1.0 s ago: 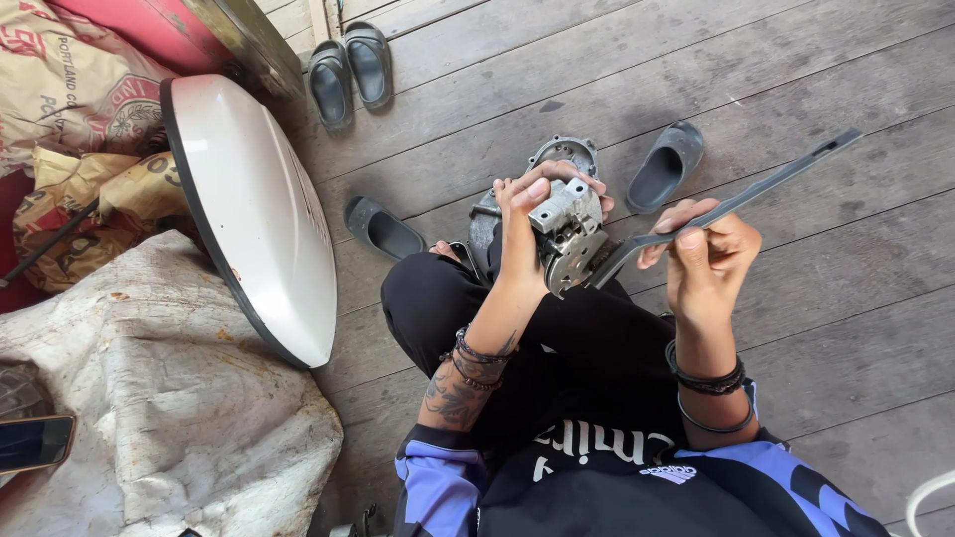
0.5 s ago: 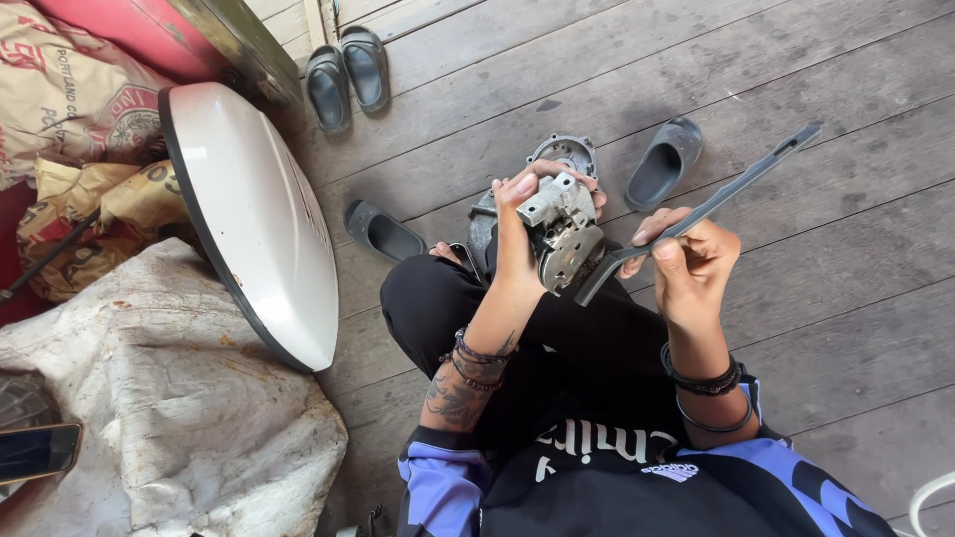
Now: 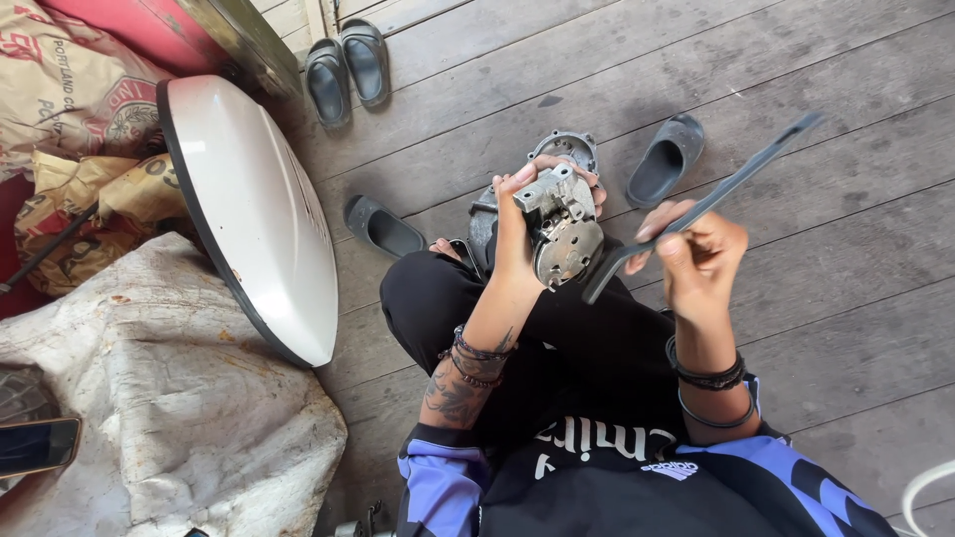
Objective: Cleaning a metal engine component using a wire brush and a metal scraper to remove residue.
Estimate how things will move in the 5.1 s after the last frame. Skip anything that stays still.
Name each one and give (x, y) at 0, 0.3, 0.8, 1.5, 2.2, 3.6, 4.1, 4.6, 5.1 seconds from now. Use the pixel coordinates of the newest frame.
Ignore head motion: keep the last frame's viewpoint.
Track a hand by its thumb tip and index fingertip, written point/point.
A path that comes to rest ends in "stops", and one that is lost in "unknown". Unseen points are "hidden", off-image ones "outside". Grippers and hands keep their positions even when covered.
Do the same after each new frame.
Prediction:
metal engine component with round end plate: (561, 227) (561, 224) (529, 203) (530, 204) (541, 207) (558, 225) (517, 230) (524, 234) (524, 237)
gray long-handled wire brush: (695, 210) (689, 213) (797, 223) (639, 320) (668, 321) (647, 298) (678, 289) (662, 291) (647, 296)
left hand: (534, 163)/(572, 172) (531, 159)/(572, 170) (484, 154)/(531, 157) (484, 152)/(536, 157) (502, 151)/(549, 161) (524, 156)/(571, 164) (473, 168)/(527, 174) (483, 170)/(534, 180) (485, 172)/(538, 179)
right hand: (666, 237)/(649, 238) (653, 243)/(640, 245) (770, 218)/(739, 227) (591, 317)/(595, 307) (622, 285)/(630, 287) (649, 305)/(635, 292) (714, 318)/(679, 294) (689, 315)/(662, 296) (673, 320)/(647, 303)

